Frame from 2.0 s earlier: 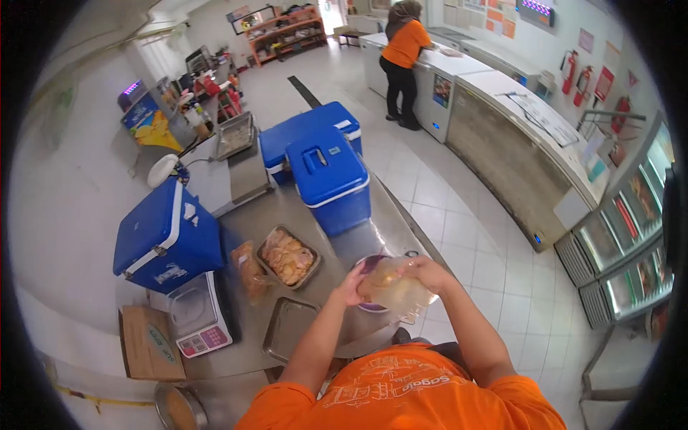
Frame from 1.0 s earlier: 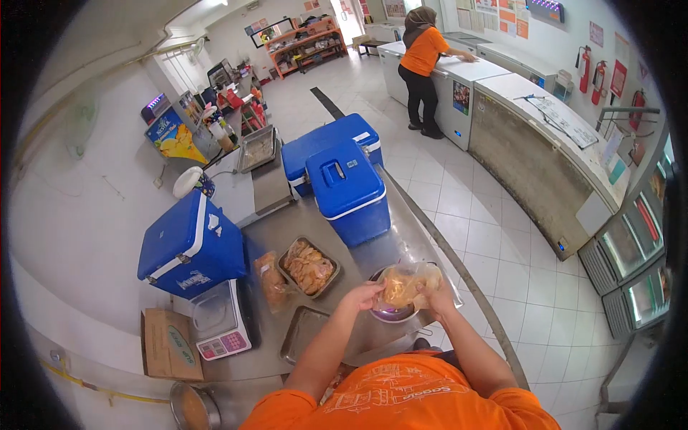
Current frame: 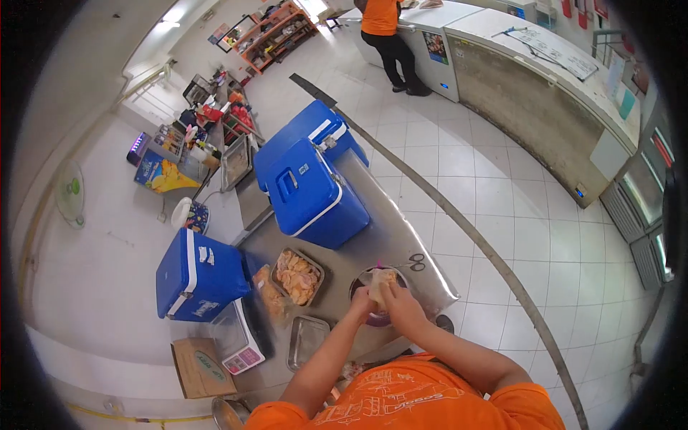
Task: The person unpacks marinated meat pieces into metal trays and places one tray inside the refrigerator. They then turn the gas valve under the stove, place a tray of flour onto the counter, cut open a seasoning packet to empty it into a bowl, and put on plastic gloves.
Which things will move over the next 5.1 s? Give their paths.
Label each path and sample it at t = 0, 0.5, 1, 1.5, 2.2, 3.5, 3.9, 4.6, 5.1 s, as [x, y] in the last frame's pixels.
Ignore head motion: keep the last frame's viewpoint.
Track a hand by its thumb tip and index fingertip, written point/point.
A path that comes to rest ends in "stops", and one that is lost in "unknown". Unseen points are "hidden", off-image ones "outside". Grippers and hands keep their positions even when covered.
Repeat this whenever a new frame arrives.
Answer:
clear plastic bag of marinated meat: [382, 288] [385, 281] [381, 287] [379, 289] [371, 287] [325, 381] [349, 401] [323, 393] hidden
left hand: [381, 292]/[382, 291] [386, 296]/[385, 289] [381, 290]/[381, 294] [365, 291]/[380, 290] [361, 290]/[377, 287] [321, 383]/[326, 369] outside/[341, 427] [329, 423]/[331, 421] [281, 323]/[272, 326]
right hand: [389, 305]/[384, 287] [396, 288]/[404, 270] [392, 296]/[393, 277] [394, 291]/[395, 276] [377, 287]/[386, 271] [344, 373]/[331, 356] [361, 398]/[361, 382] [373, 383]/[377, 379] [397, 307]/[396, 301]

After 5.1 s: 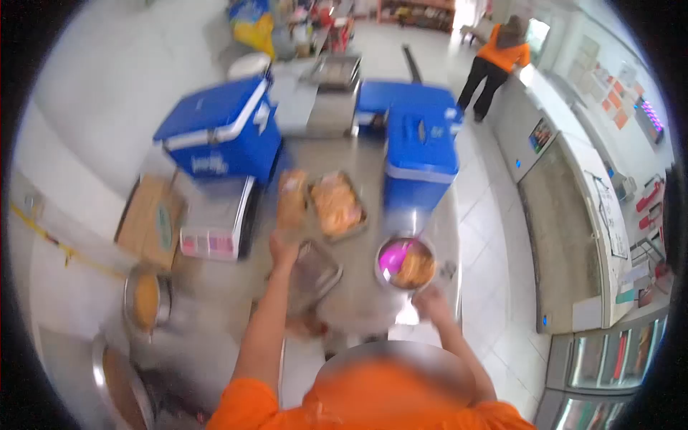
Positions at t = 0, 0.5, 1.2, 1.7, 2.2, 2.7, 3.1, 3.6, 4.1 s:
labelled plastic bag of marinated meat: [291, 200] [289, 203] [267, 175] [382, 267] [399, 292] [398, 296] [396, 290] [393, 291] [366, 288]
black-handled scissors: [445, 271] [445, 271] [430, 274] [440, 290] [427, 299] [418, 290] [418, 295] [431, 289] [438, 300]
left hand: [294, 236]/[280, 232] [286, 215]/[295, 220] [256, 139]/[262, 144] [379, 237]/[369, 239] [406, 284]/[405, 274] [419, 287]/[418, 285] [404, 269]/[404, 270] [387, 266]/[385, 273] [352, 249]/[353, 254]
right hand: [421, 294]/[421, 289] [443, 274]/[447, 268] [430, 272]/[433, 269] [447, 305]/[447, 284] [432, 317]/[432, 293] [424, 308]/[421, 289] [421, 309]/[426, 295] [430, 317]/[435, 302] [379, 291]/[379, 284]

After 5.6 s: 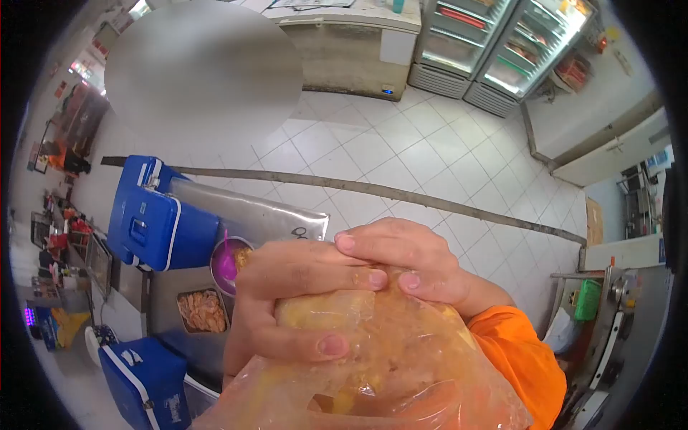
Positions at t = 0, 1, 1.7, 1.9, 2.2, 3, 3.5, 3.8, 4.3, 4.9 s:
labelled plastic bag of marinated meat: [371, 355] [241, 278] [245, 273] [246, 268] [244, 276] [245, 267] [252, 304] [249, 303] [251, 295] [267, 292]
left hand: [341, 343]/[348, 326] [236, 280]/[236, 273] [238, 273]/[236, 264] [242, 266]/[242, 254] [235, 282]/[233, 266] [245, 268]/[248, 262] [232, 319]/[230, 311] [246, 313]/[242, 310] [231, 297]/[234, 302] [273, 297]/[263, 289]
right hand: [367, 287]/[380, 272] [227, 281]/[233, 270] [237, 284]/[242, 262] [238, 273]/[236, 263] [229, 280]/[234, 264] [235, 254]/[242, 257] [266, 286]/[263, 283] [253, 284]/[253, 282] [256, 283]/[261, 283] [255, 283]/[255, 282]

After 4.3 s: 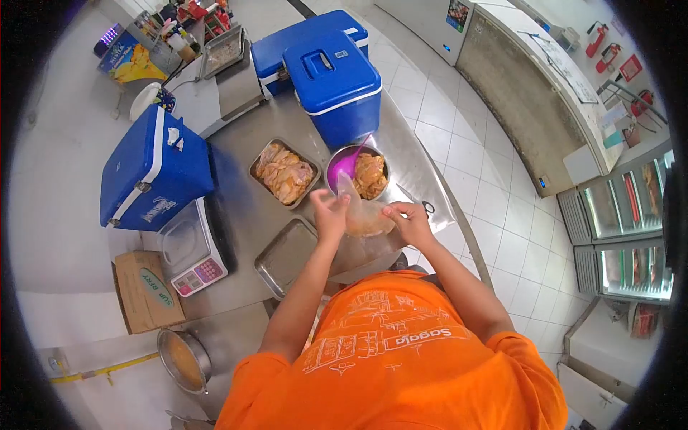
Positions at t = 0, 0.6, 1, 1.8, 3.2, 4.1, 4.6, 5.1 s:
labelled plastic bag of marinated meat: [364, 213] [376, 225] [370, 232] [360, 233] [306, 288] [463, 298] [525, 247] [601, 224]
rectangular steel tray: [288, 257] [288, 257] [288, 257] [288, 257] [328, 267] [468, 277] [526, 237] [598, 219]
left hand: [345, 196]/[338, 200] [371, 232]/[368, 216] [375, 222]/[369, 205] [362, 217]/[360, 216] [313, 304]/[308, 290] [456, 317]/[457, 305] [523, 261]/[520, 254] [602, 231]/[597, 229]
right hand: [386, 211]/[385, 215] [382, 210]/[381, 209] [370, 245]/[375, 222] [366, 248]/[362, 218] [312, 295]/[313, 259] [542, 321]/[545, 314] [577, 280]/[576, 274] [634, 270]/[636, 268]

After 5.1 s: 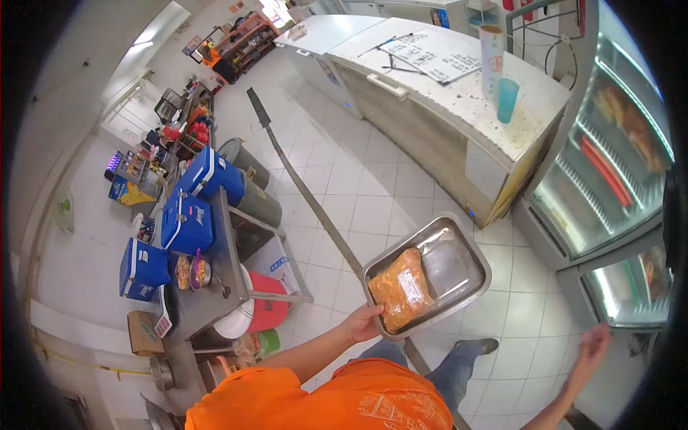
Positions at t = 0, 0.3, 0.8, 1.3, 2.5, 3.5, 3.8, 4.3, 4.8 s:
labelled plastic bag of marinated meat: [401, 290] [471, 294] [496, 331] [531, 300] hidden hidden hidden hidden hidden
rectangular steel tray: [426, 276] [487, 272] [505, 305] [544, 283] hidden hidden hidden hidden hidden
glass refrigerator door: [632, 290] [632, 290] hidden hidden hidden hidden outside stops
left hand: [381, 306]/[398, 298] [458, 319]/[469, 306] [492, 360]/[491, 338] [526, 329]/[522, 309] unknown

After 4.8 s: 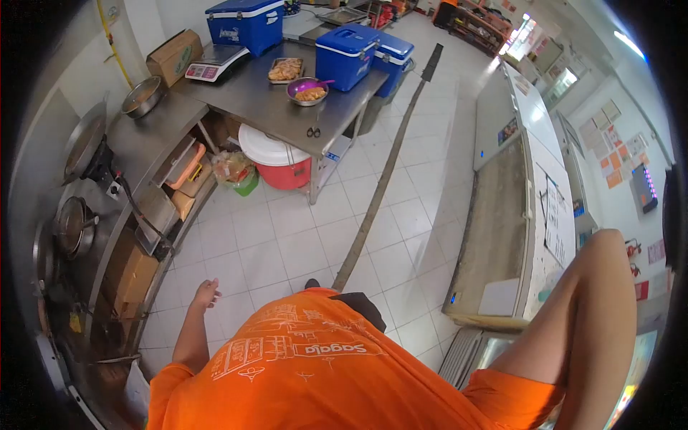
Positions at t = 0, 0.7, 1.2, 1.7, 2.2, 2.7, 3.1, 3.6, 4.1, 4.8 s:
left hand: [217, 279]/[216, 287] [192, 256]/[194, 268] [173, 206]/[175, 213] [196, 250]/[199, 252] [208, 261]/[212, 263] [210, 262]/[214, 264] [214, 264]/[219, 267] [219, 269]/[224, 271] [222, 269]/[226, 270] [154, 237]/[154, 241]

